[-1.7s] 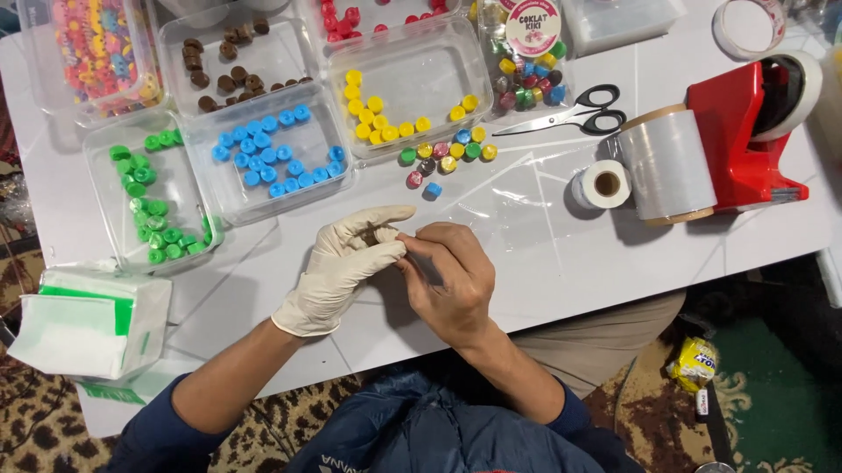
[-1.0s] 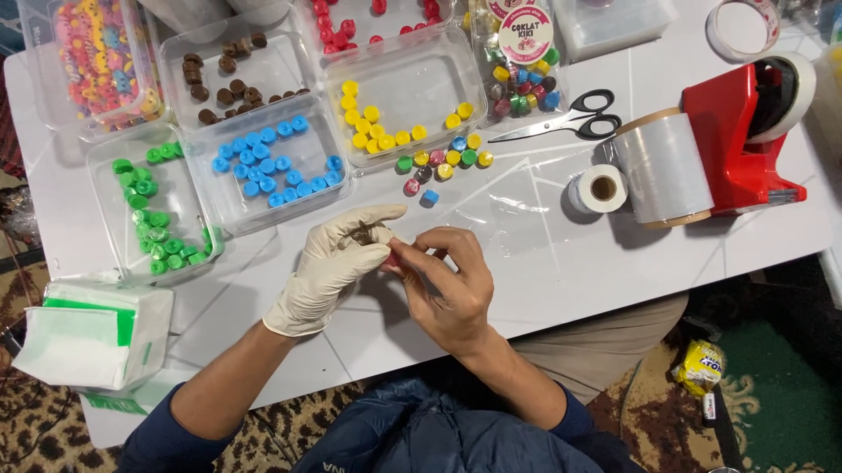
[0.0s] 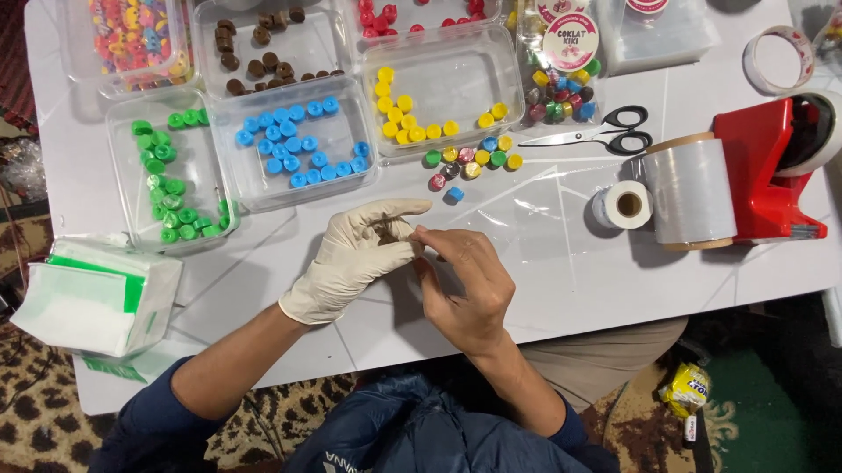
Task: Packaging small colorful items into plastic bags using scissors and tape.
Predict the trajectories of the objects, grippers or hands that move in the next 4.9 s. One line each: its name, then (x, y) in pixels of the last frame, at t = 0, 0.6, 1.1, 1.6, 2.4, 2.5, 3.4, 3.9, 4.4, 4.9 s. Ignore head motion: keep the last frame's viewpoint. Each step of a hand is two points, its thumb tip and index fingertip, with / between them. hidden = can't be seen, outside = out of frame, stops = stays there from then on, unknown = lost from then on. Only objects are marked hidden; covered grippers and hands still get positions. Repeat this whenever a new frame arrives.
red wrapped chocolate candy: (453, 220) (490, 191) stops
small clear plastic film piece: hidden (466, 243) (483, 298) (459, 336) (431, 230) (429, 231) (368, 239) hidden hidden hidden
left hand: (427, 250)/(426, 205) (438, 273)/(453, 248) (435, 271)/(462, 237) (428, 270)/(451, 239) (413, 242)/(426, 210) (415, 252)/(419, 204) (370, 225)/(370, 187) (248, 180)/(247, 144) (187, 174)/(180, 135) (217, 175)/(214, 137)
right hand: (420, 252)/(417, 231) (486, 190)/(489, 184) (452, 352)/(468, 290) (481, 356)/(478, 359) (442, 235)/(444, 203) (441, 235)/(441, 202) (442, 228)/(446, 195) (401, 116)/(397, 107) (299, 151)/(284, 143) (286, 147)/(280, 146)

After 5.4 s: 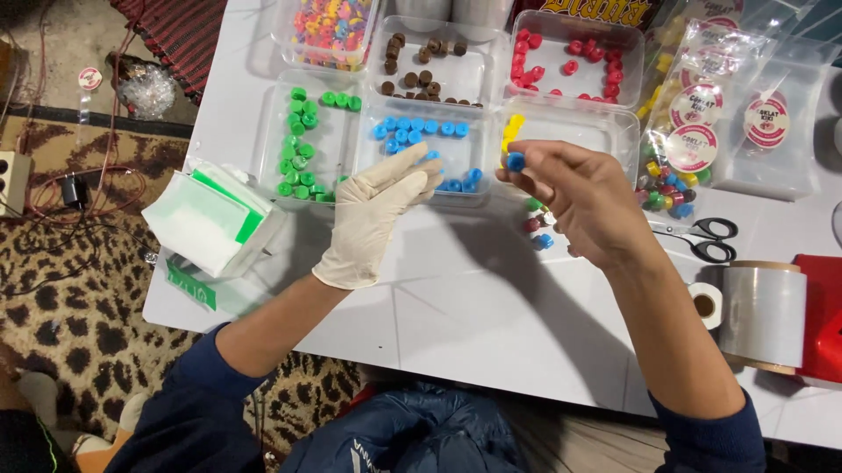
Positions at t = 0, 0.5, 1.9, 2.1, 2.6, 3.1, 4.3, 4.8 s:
blue chocolate candy: (514, 162) (519, 196) (510, 203) (508, 204) (506, 209) (503, 212) (497, 207) (495, 203)
left hand: (429, 180)/(425, 146) (508, 190)/(506, 160) (516, 211)/(509, 157) (516, 223)/(509, 167) (509, 222)/(506, 176) (513, 226)/(507, 187) (500, 197)/(503, 181) (480, 179)/(498, 177)
right hand: (525, 153)/(508, 146) (522, 202)/(526, 184) (512, 208)/(525, 179) (512, 209)/(526, 183) (512, 202)/(515, 186) (509, 202)/(509, 201) (506, 206)/(496, 202) (493, 219)/(492, 192)

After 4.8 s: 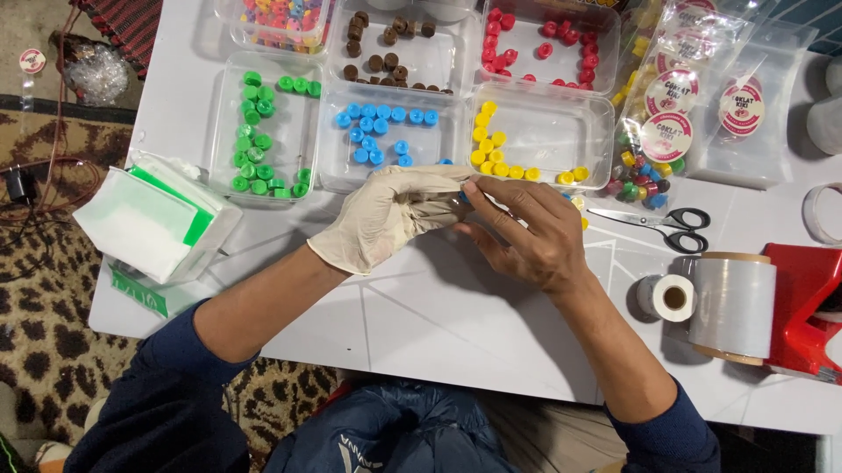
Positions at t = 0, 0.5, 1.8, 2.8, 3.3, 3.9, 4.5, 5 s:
blue chocolate candy: (463, 198) (477, 193) (474, 206) (478, 232) (486, 211) (477, 204) (473, 200) (474, 208)
small clear plastic film piece: hidden hidden (474, 204) (481, 223) (486, 209) (479, 204) (476, 203) (475, 210)
left hand: (447, 174)/(467, 170) (428, 158)/(463, 159) (478, 213)/(474, 158) (471, 229)/(478, 224) (482, 224)/(479, 162) (480, 208)/(470, 161) (477, 202)/(468, 158) (479, 208)/(469, 199)
right hand: (461, 216)/(459, 188) (488, 195)/(479, 182) (487, 203)/(479, 197) (482, 227)/(483, 223) (491, 219)/(502, 196) (464, 237)/(488, 178) (477, 204)/(481, 217) (483, 209)/(477, 227)

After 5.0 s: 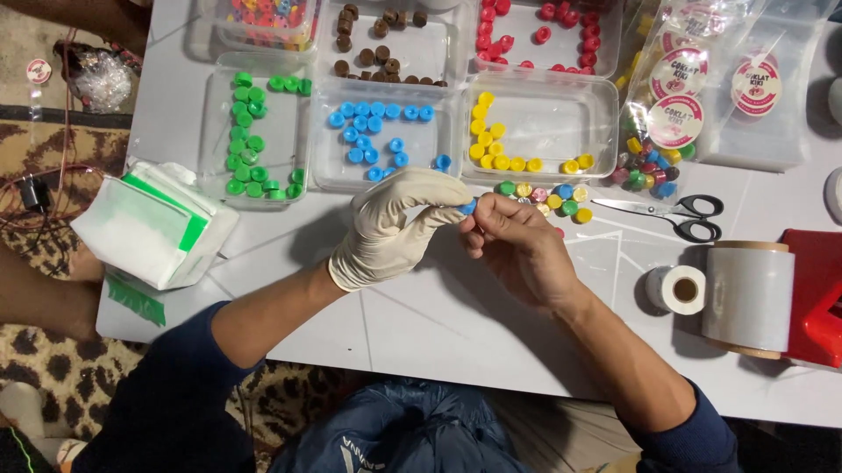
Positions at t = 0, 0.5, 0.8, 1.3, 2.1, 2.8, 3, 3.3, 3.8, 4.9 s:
blue chocolate candy: (468, 206) (480, 190) (471, 189) (470, 191) (476, 202) (470, 198) (471, 200) (466, 191) (470, 184) (475, 199)
small clear plastic film piece: (470, 209) (481, 194) (478, 196) (473, 199) hidden hidden hidden (473, 197) hidden hidden
left hand: (472, 207)/(461, 198) (480, 204)/(473, 172) (477, 195)/(473, 173) (475, 195)/(470, 177) (484, 212)/(488, 191) (486, 205)/(483, 184) (484, 202)/(477, 181) (469, 193)/(460, 173) (482, 204)/(471, 184) (478, 202)/(472, 180)
right hand: (480, 207)/(474, 226) (493, 196)/(482, 206) (479, 200)/(477, 209) (485, 203)/(482, 208) (477, 205)/(494, 173) (481, 195)/(472, 182) (498, 198)/(485, 199) (478, 203)/(471, 207) (481, 203)/(478, 185) (475, 209)/(478, 186)

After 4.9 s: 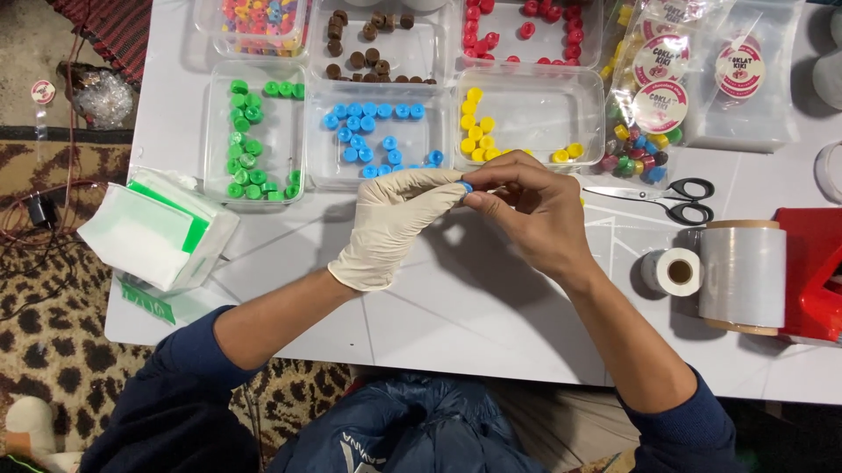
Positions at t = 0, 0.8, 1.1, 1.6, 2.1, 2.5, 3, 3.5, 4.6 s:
blue chocolate candy: (466, 188) (480, 214) (493, 234) (492, 232) (493, 229) (489, 218) (494, 227) (496, 234) (495, 241)
left hand: (468, 191)/(462, 170) (485, 219)/(483, 200) (491, 240)/(490, 226) (490, 238)/(491, 225) (491, 233)/(491, 221) (488, 223)/(488, 211) (493, 231)/(494, 211) (495, 241)/(496, 223) (500, 235)/(503, 218)
right hand: (466, 198)/(468, 174) (529, 227)/(526, 210) outside outside outside (821, 352)/(816, 360) (552, 267)/(560, 251) (500, 246)/(537, 211) (490, 245)/(499, 237)

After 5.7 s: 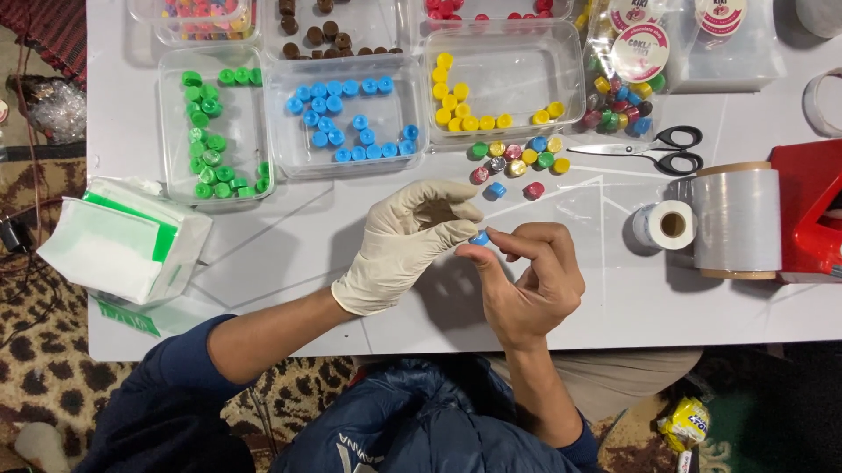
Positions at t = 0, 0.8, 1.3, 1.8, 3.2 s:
left hand: (478, 224)/(471, 189) (480, 230)/(483, 196) (478, 238)/(492, 208) (474, 233)/(475, 214) (462, 224)/(480, 221)
right hand: (463, 244)/(492, 234) (473, 238)/(493, 219) (484, 245)/(480, 216) (477, 235)/(503, 205) (471, 234)/(489, 211)

